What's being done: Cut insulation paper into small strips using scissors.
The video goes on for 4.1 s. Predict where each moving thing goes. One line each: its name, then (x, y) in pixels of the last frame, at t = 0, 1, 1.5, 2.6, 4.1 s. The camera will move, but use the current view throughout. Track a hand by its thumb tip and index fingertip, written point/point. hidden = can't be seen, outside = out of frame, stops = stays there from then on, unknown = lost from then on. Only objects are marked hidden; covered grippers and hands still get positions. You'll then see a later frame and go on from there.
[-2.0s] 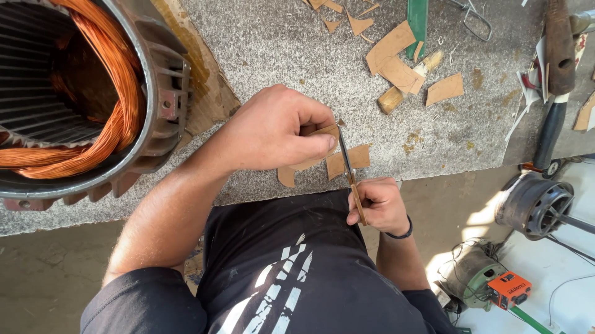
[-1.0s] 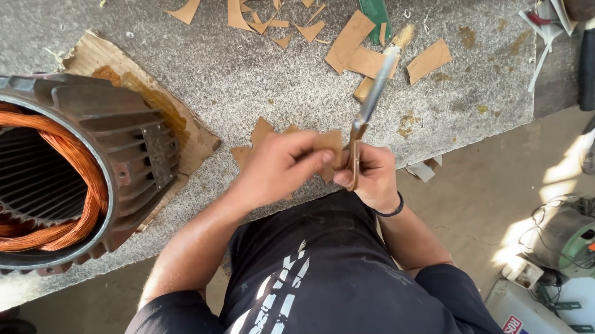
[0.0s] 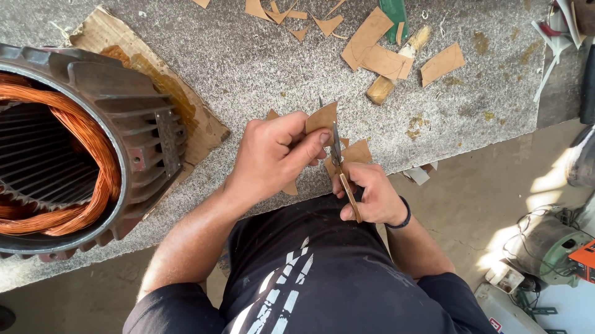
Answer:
metal scissors with brass handles: (339, 169) (342, 165) (343, 165) (346, 159) (337, 18)
brown insulation paper piece: (321, 120) (319, 122) (321, 120) (326, 138) hidden
left hand: (320, 133)/(316, 149) (321, 131)/(316, 149) (325, 130)/(326, 152) (345, 139)/(336, 175) (323, 183)/(327, 145)
right hand: (336, 222)/(336, 195) (342, 219)/(342, 200) (343, 216)/(343, 201) (357, 215)/(341, 194) (369, 86)/(299, 82)

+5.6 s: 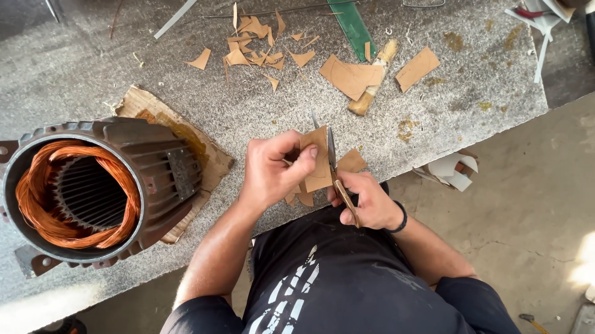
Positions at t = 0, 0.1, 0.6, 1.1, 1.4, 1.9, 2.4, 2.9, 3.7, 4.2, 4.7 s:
metal scissors with brass handles: (335, 176) (335, 176) (338, 180) (337, 180) (337, 180) (357, 133) (355, 142) (337, 174) (340, 171) (343, 171) (348, 175)
brown insulation paper piece: (316, 160) (316, 160) (318, 160) (317, 163) (318, 163) (328, 169) (301, 148) (302, 146) (299, 140) (297, 140) (293, 140)
left hand: (313, 149)/(308, 161) (313, 150)/(308, 162) (314, 148)/(316, 154) (314, 150)/(315, 158) (313, 151)/(312, 163) (315, 179)/(324, 174) (309, 152)/(318, 145) (311, 149)/(317, 139) (311, 140)/(316, 138) (309, 142)/(317, 135) (303, 146)/(315, 136)
right hand: (338, 223)/(329, 201) (337, 225)/(331, 202) (333, 222)/(332, 208) (330, 219)/(334, 206) (329, 220)/(334, 208) (334, 173)/(342, 169) (347, 190)/(336, 171) (332, 218)/(330, 195) (333, 218)/(338, 203) (338, 218)/(342, 203) (344, 218)/(351, 205)

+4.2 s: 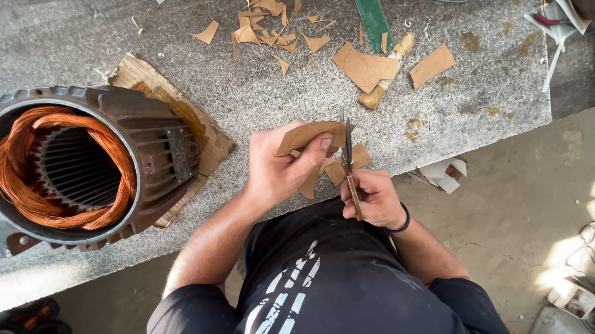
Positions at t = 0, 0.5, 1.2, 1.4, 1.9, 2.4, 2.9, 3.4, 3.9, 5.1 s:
metal scissors with brass handles: (349, 169) (354, 173) (353, 180) (351, 181) (359, 143) (336, 178) (337, 177) (340, 184) (345, 187) (352, 186)
brown insulation paper piece: (312, 134) (310, 134) (294, 138) (294, 141) (334, 159) (315, 149) (317, 150) (306, 164) (306, 168) (307, 181)
left hand: (324, 137)/(332, 130) (319, 140)/(332, 131) (306, 151)/(307, 159) (311, 156)/(308, 169) (328, 164)/(323, 184) (313, 144)/(301, 176) (313, 145)/(303, 173) (310, 151)/(288, 182) (315, 154)/(287, 184) (316, 173)/(288, 193)
right hand: (341, 216)/(344, 201) (347, 217)/(354, 204) (354, 227)/(369, 213) (353, 227)/(364, 214) (342, 194)/(348, 183) (339, 225)/(335, 205) (338, 227)/(337, 210) (345, 231)/(347, 215) (348, 233)/(349, 217) (358, 232)/(364, 215)

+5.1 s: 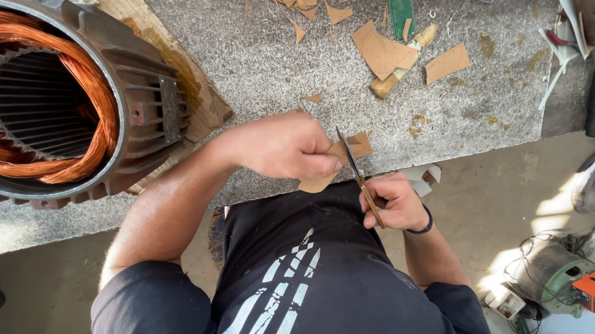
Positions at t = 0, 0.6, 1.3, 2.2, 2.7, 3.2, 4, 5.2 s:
metal scissors with brass handles: (360, 180) (379, 106) (368, 138) (352, 157) (350, 159) (357, 159) (354, 160) (352, 156)
brown insulation paper piece: (324, 169) (337, 148) (352, 111) (352, 104) (349, 104) (351, 117) (345, 122) (339, 133)
left hand: (336, 162)/(303, 179) (321, 158)/(323, 152) (349, 124)/(345, 133) (346, 117)/(340, 132) (349, 115)/(343, 133) (350, 129)/(347, 150) (346, 130)/(343, 158) (355, 141)/(349, 176)
right hand: (362, 227)/(367, 211) (345, 144)/(349, 137) (354, 181)/(352, 171) (344, 205)/(344, 185) (344, 207)/(346, 193) (367, 209)/(348, 189) (360, 210)/(349, 193) (347, 204)/(346, 191)

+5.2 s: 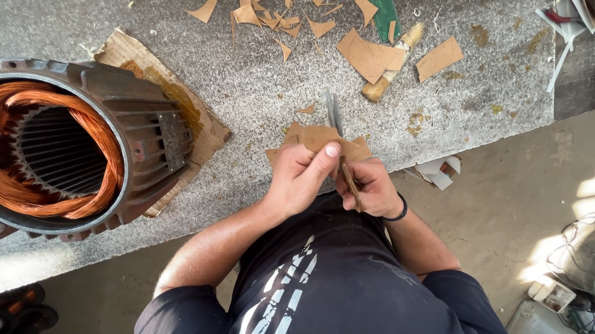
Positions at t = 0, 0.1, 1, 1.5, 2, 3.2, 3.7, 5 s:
metal scissors with brass handles: (342, 158) (357, 142) (436, 99) (432, 100) (416, 108) (368, 161) (373, 161) (377, 162)
brown insulation paper piece: (318, 138) (320, 146) (313, 163) (313, 163) hidden hidden hidden hidden
brown insulation paper piece: (361, 56) (361, 56) (361, 56) (352, 56) (354, 136) (338, 121) (364, 131) (362, 118)
left hand: (335, 145)/(335, 179) (335, 151)/(326, 183) (323, 124)/(333, 93) (361, 80)/(347, 8) (346, 141)/(344, 127) (354, 127)/(356, 121) (382, 133)/(387, 127) (380, 122)/(380, 123)
right hand: (339, 206)/(341, 193) (351, 200)/(344, 183) (407, 132)/(402, 131) (406, 136)/(402, 134) (378, 140)/(383, 131) (363, 213)/(357, 180) (366, 211)/(360, 182) (373, 210)/(374, 195)

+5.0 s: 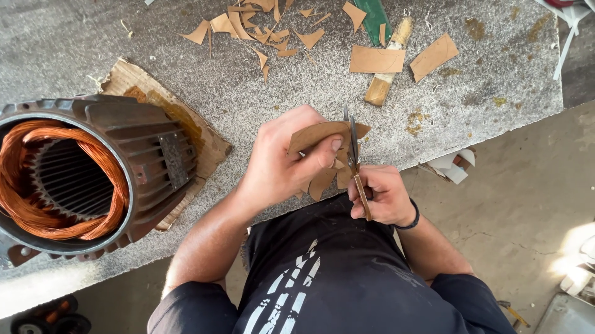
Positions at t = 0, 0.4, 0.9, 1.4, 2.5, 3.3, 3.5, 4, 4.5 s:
brown insulation paper piece: (324, 133) (329, 132) (329, 133) (318, 130) (314, 112) (321, 124) (319, 122) (330, 135) (327, 137)
left hand: (335, 137)/(338, 137) (339, 135)/(340, 135) (338, 136)/(338, 140) (329, 138)/(331, 137) (315, 120)/(319, 130) (318, 132)/(322, 147) (317, 133)/(319, 147) (327, 140)/(332, 153) (320, 142)/(317, 157)

